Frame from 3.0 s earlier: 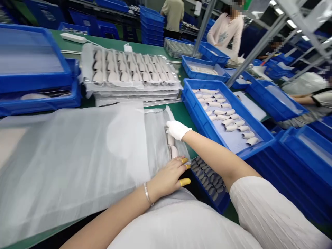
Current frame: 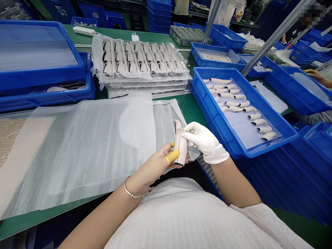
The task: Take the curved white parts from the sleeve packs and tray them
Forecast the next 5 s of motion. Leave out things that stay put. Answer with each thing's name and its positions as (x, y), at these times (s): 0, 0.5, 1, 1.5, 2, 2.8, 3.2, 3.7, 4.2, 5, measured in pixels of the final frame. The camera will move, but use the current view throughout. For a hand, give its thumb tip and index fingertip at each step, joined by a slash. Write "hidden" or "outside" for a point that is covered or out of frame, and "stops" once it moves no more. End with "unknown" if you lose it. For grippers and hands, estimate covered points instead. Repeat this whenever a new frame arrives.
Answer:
curved white ribbed shell: (181, 147) (180, 149) (181, 148) (180, 147) (179, 150) (178, 153) (177, 152) (174, 149) (178, 150) (172, 155)
left hand: (182, 148)/(184, 147) (182, 150)/(183, 146) (184, 153)/(184, 148) (174, 145)/(187, 152) (175, 146)/(184, 151) (176, 142)/(179, 146) (175, 145)/(183, 152) (170, 143)/(179, 148) (174, 146)/(181, 149) (170, 147)/(181, 158)
right hand: (181, 132)/(185, 134) (179, 137)/(181, 134) (183, 130)/(187, 142) (187, 128)/(183, 134) (182, 132)/(179, 129) (174, 164)/(171, 142) (173, 176)/(173, 141) (175, 160)/(175, 148) (179, 132)/(179, 130) (159, 190)/(156, 178)

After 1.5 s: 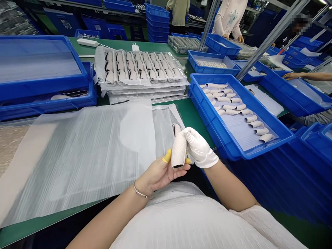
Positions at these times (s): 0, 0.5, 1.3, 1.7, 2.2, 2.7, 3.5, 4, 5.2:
curved white ribbed shell: (179, 150) (178, 153) (177, 155) (176, 154) (173, 152) (177, 153) (172, 158) (172, 157) (165, 125)
left hand: (173, 148)/(185, 155) (173, 149)/(182, 154) (175, 145)/(178, 149) (173, 149)/(182, 155) (169, 147)/(178, 151) (173, 149)/(179, 152) (169, 150)/(179, 161) (164, 144)/(171, 147) (162, 147)/(165, 145)
right hand: (185, 131)/(181, 138) (180, 135)/(177, 132) (173, 167)/(169, 146) (172, 179)/(171, 144) (174, 162)/(174, 151) (177, 135)/(178, 134) (159, 193)/(156, 181) (172, 153)/(170, 145) (162, 113)/(168, 116)

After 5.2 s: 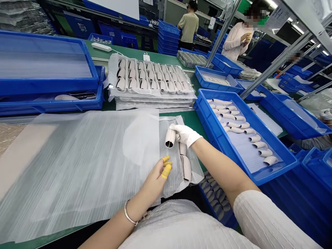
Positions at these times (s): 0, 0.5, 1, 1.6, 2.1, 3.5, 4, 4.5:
curved white ribbed shell: (171, 137) (182, 127) (179, 128) (180, 128) (184, 128) stops
left hand: (169, 163)/(170, 160) (169, 167)/(173, 166) (170, 167)/(173, 166) (171, 167)/(173, 166) (174, 172)/(175, 168) (171, 194)/(174, 178) (180, 196)/(180, 180) (171, 169)/(170, 153)
right hand: (170, 125)/(175, 128) (179, 118)/(184, 121) (175, 124)/(178, 124) (177, 121)/(179, 122) (180, 120)/(178, 118) unknown

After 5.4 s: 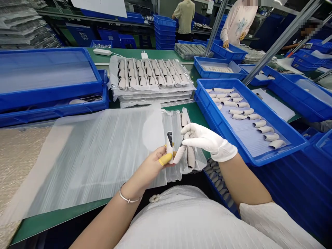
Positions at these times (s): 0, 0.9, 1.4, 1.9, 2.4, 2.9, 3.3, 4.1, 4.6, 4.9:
curved white ribbed shell: (174, 149) (178, 155) (177, 152) (175, 148) (180, 153) (178, 150) (180, 151) (180, 152) (175, 152) (176, 156)
left hand: (176, 153)/(179, 153) (185, 161)/(183, 164) (177, 149)/(179, 155) (169, 149)/(181, 154) (175, 154)/(180, 151) (176, 153)/(179, 151) (180, 154)/(178, 153) (174, 150)/(186, 158) (169, 149)/(179, 154) (169, 154)/(181, 159)
right hand: (181, 142)/(181, 134) (179, 148)/(180, 143) (172, 166)/(170, 139) (175, 178)/(175, 141) (172, 149)/(178, 125) (195, 127)/(189, 128) (177, 144)/(181, 139) (184, 133)/(180, 140) (177, 153)/(177, 128) (180, 143)/(178, 138)

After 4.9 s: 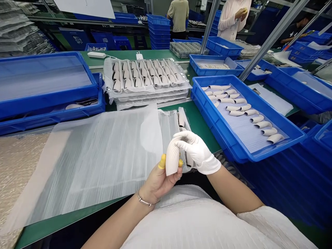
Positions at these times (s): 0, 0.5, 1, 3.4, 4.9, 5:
curved white ribbed shell: (173, 156) (175, 155) (177, 156) (172, 121) (169, 118) (169, 118)
left hand: (166, 154)/(178, 158) (169, 154)/(179, 156) (171, 155)/(179, 156) (161, 148)/(171, 150) (165, 149)/(168, 154) (168, 151)/(169, 156)
right hand: (176, 143)/(174, 138) (169, 152)/(174, 135) (176, 143)/(176, 133) (167, 112)/(169, 111) unknown

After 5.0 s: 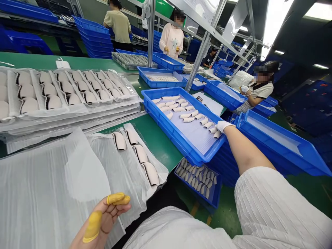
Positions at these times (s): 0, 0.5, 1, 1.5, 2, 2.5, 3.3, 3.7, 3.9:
curved white ribbed shell: hidden hidden (172, 149) (133, 183) (138, 188) (136, 190) (131, 192) (127, 190) (125, 189)
left hand: (114, 195)/(119, 199) (114, 194)/(120, 199) (132, 194)/(127, 173) (121, 193)/(122, 178) (130, 197)/(142, 190) (135, 201)/(144, 197) (127, 194)/(133, 194) (112, 197)/(137, 198) (107, 201)/(132, 197)

